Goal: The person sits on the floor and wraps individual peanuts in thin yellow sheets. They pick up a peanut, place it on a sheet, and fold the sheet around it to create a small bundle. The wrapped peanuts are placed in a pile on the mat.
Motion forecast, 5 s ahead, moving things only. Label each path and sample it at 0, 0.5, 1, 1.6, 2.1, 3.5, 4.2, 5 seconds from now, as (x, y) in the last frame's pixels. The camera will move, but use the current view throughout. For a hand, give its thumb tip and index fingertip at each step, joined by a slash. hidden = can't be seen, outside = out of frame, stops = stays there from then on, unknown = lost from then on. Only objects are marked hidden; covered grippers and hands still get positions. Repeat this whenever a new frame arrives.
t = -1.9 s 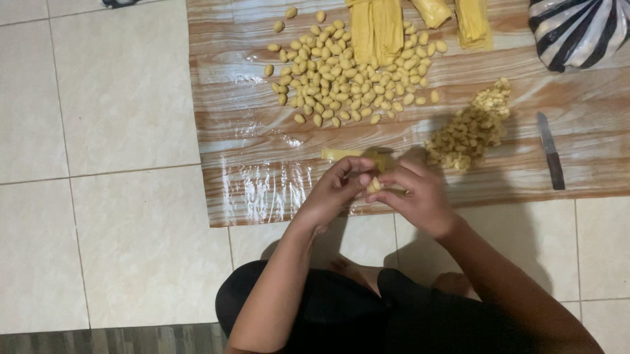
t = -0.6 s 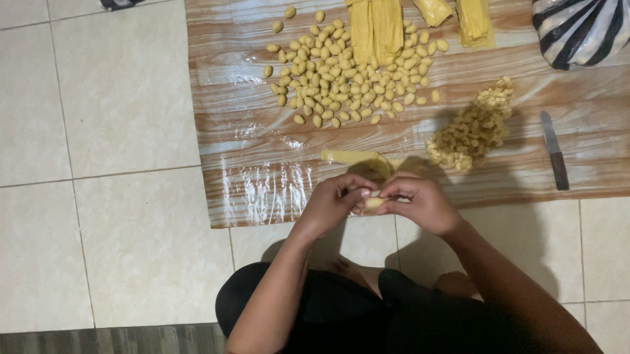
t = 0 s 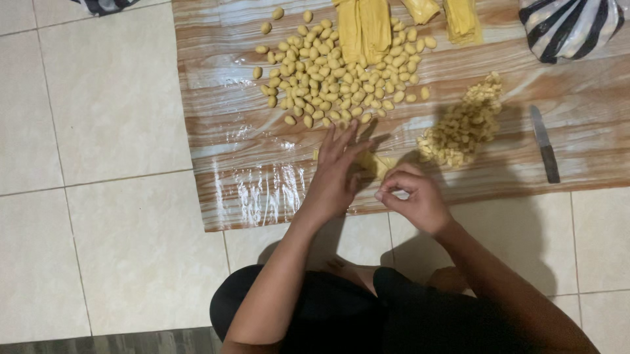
thin yellow dough strip: (372, 163) (362, 159) (354, 166) (350, 159) (362, 161) (375, 166) (370, 156) (366, 160)
dough-wrapped peanut: hidden hidden (359, 169) (363, 182) (359, 183) hidden hidden hidden
left hand: (357, 176)/(364, 148) (381, 188)/(373, 185) (361, 175)/(355, 166) (366, 188)/(359, 182) (352, 180)/(349, 163) (386, 177)/(378, 182) (372, 174)/(375, 165) (369, 187)/(369, 182)
right hand: (379, 197)/(381, 193) (441, 138)/(442, 140) (363, 179)/(365, 165) (368, 190)/(369, 181) (364, 192)/(356, 174) (442, 130)/(446, 126) (370, 184)/(369, 165) (378, 185)/(378, 178)

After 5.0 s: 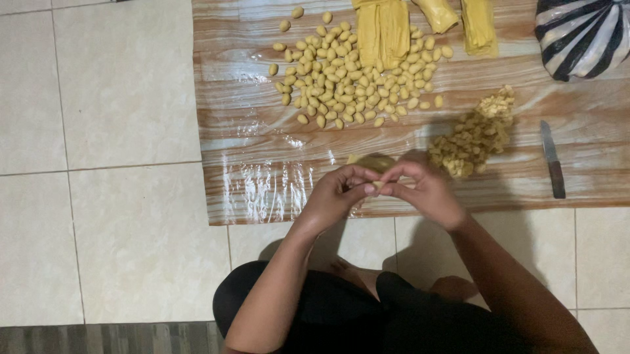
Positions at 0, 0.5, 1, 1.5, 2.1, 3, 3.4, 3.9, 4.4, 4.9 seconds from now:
thin yellow dough strip: (372, 164) (378, 166) (370, 162) (387, 161) (370, 173) (376, 191) (382, 181) (375, 182) (389, 183) (385, 178)
left hand: (374, 190)/(374, 186) (373, 180)/(367, 167) (393, 192)/(387, 187) (410, 178)/(400, 181) (373, 182)/(362, 159) (370, 201)/(372, 192) (368, 191)/(366, 179) (372, 200)/(376, 198) (410, 217)/(403, 205) (372, 190)/(366, 182)
right hand: (382, 189)/(382, 182) (378, 193)/(377, 179) (397, 195)/(397, 193) (452, 113)/(457, 112) (382, 188)/(383, 177) (380, 200)/(385, 196) (380, 208)/(377, 186) (379, 217)/(381, 209) (425, 186)/(422, 180) (444, 138)/(446, 135)

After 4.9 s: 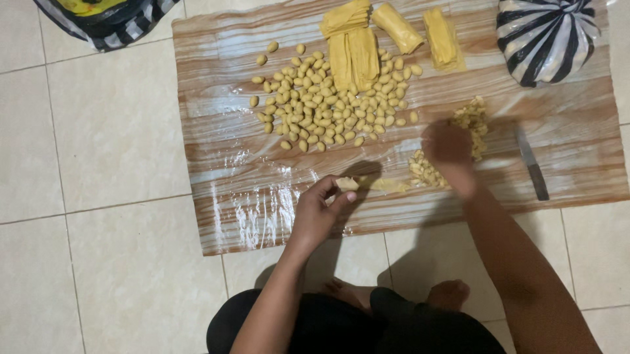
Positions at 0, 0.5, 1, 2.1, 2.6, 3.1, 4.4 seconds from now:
thin yellow dough strip: (366, 184) (345, 182) (358, 197) (360, 193) (362, 195) (371, 182) (354, 181)
left hand: (355, 197)/(349, 189) (348, 182)/(335, 166) (354, 197)/(357, 188) (353, 200)/(348, 180) (358, 205)/(363, 196) (370, 206)/(369, 195) (376, 197)/(373, 196)
right hand: (424, 142)/(425, 139) (359, 200)/(358, 186) (357, 209)/(358, 192) (361, 214)/(361, 196) (372, 204)/(372, 194) (370, 217)/(374, 204) (419, 137)/(420, 135)

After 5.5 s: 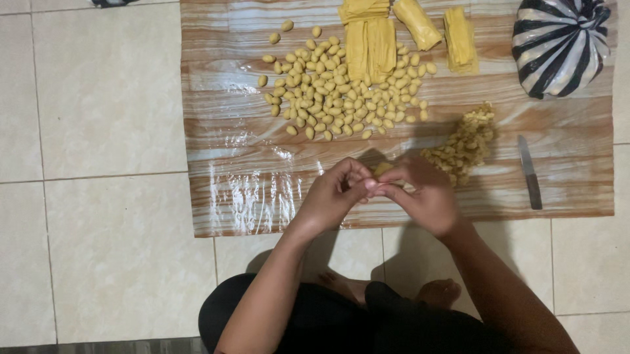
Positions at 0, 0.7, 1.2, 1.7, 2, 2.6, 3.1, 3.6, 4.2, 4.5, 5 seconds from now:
thin yellow dough strip: (382, 170) (374, 186) (395, 183) (412, 180) (405, 171) (397, 167) (399, 165) (403, 187) (398, 184) (411, 187) (402, 189)
left hand: (371, 184)/(367, 178) (372, 184)/(361, 171) (397, 186)/(392, 182) (416, 190)/(413, 186) (405, 172)/(406, 166) (403, 184)/(396, 172) (404, 179)/(398, 160) (392, 180)/(387, 171) (393, 181)/(396, 157) (394, 183)/(389, 166) (387, 188)/(382, 183)
right hand: (380, 190)/(382, 179) (375, 194)/(379, 180) (396, 190)/(394, 191) (454, 144)/(452, 136) (454, 137)/(453, 138) (455, 145)/(462, 142) (402, 177)/(410, 163) (395, 200)/(398, 174) (404, 194)/(402, 158) (393, 201)/(397, 180) (386, 195)/(389, 188)

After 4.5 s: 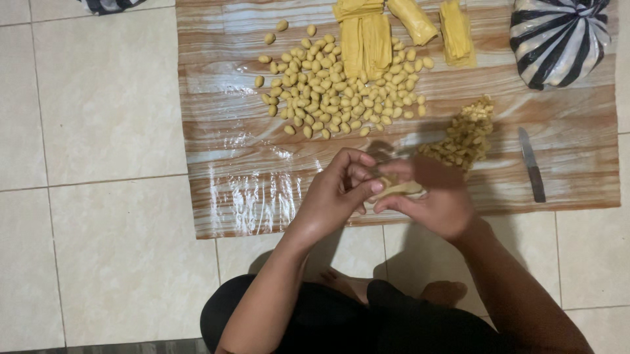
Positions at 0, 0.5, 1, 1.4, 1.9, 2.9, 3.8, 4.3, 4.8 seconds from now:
thin yellow dough strip: (396, 188) (389, 190) (377, 177) (373, 171) (399, 188) hidden (390, 189) (364, 192) (355, 174)
dough-wrapped peanut: hidden hidden hidden hidden (415, 158) hidden (370, 191) (300, 149) (237, 112)
left hand: (379, 184)/(374, 167) (374, 189)/(369, 184) (383, 190)/(379, 185) (379, 180)/(371, 171) (399, 198)/(393, 183) (373, 185)/(368, 179) (371, 182)/(369, 172) (342, 166)/(347, 146) (358, 174)/(357, 169)
right hand: (378, 202)/(381, 181) (374, 196)/(376, 189) (416, 141)/(414, 140) (446, 137)/(448, 130) (420, 162)/(423, 156) (377, 190)/(379, 178) (376, 197)/(378, 183) (361, 195)/(364, 192) (435, 130)/(438, 131)

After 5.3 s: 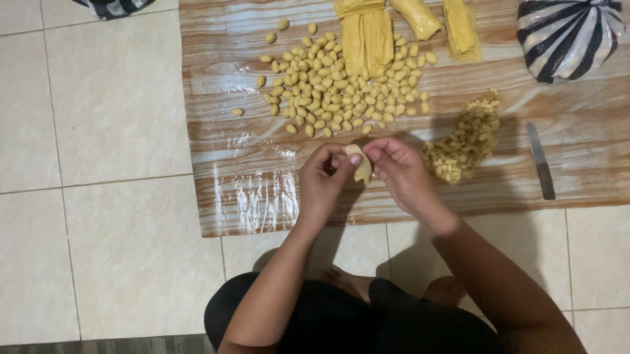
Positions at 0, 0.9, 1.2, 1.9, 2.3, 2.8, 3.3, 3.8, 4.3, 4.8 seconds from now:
thin yellow dough strip: (359, 164) (360, 165) (354, 162) (366, 171) (373, 184) (370, 189) (374, 185) (374, 186) (377, 178) (372, 173)
left hand: (360, 160)/(352, 153) (349, 161)/(350, 150) (355, 165)/(353, 153) (363, 172)/(369, 164) (365, 176)/(359, 163) (377, 200)/(376, 182) (369, 179)/(371, 160) (378, 198)/(380, 176) (378, 189)/(380, 168) (369, 176)/(376, 165)
right hand: (371, 152)/(365, 150) (367, 180)/(366, 162) (378, 170)/(367, 147) (365, 180)/(369, 150) (369, 197)/(369, 169) (383, 191)/(386, 184) (375, 193)/(383, 185) (387, 184)/(388, 181) (386, 180)/(395, 182) (378, 181)/(395, 158)

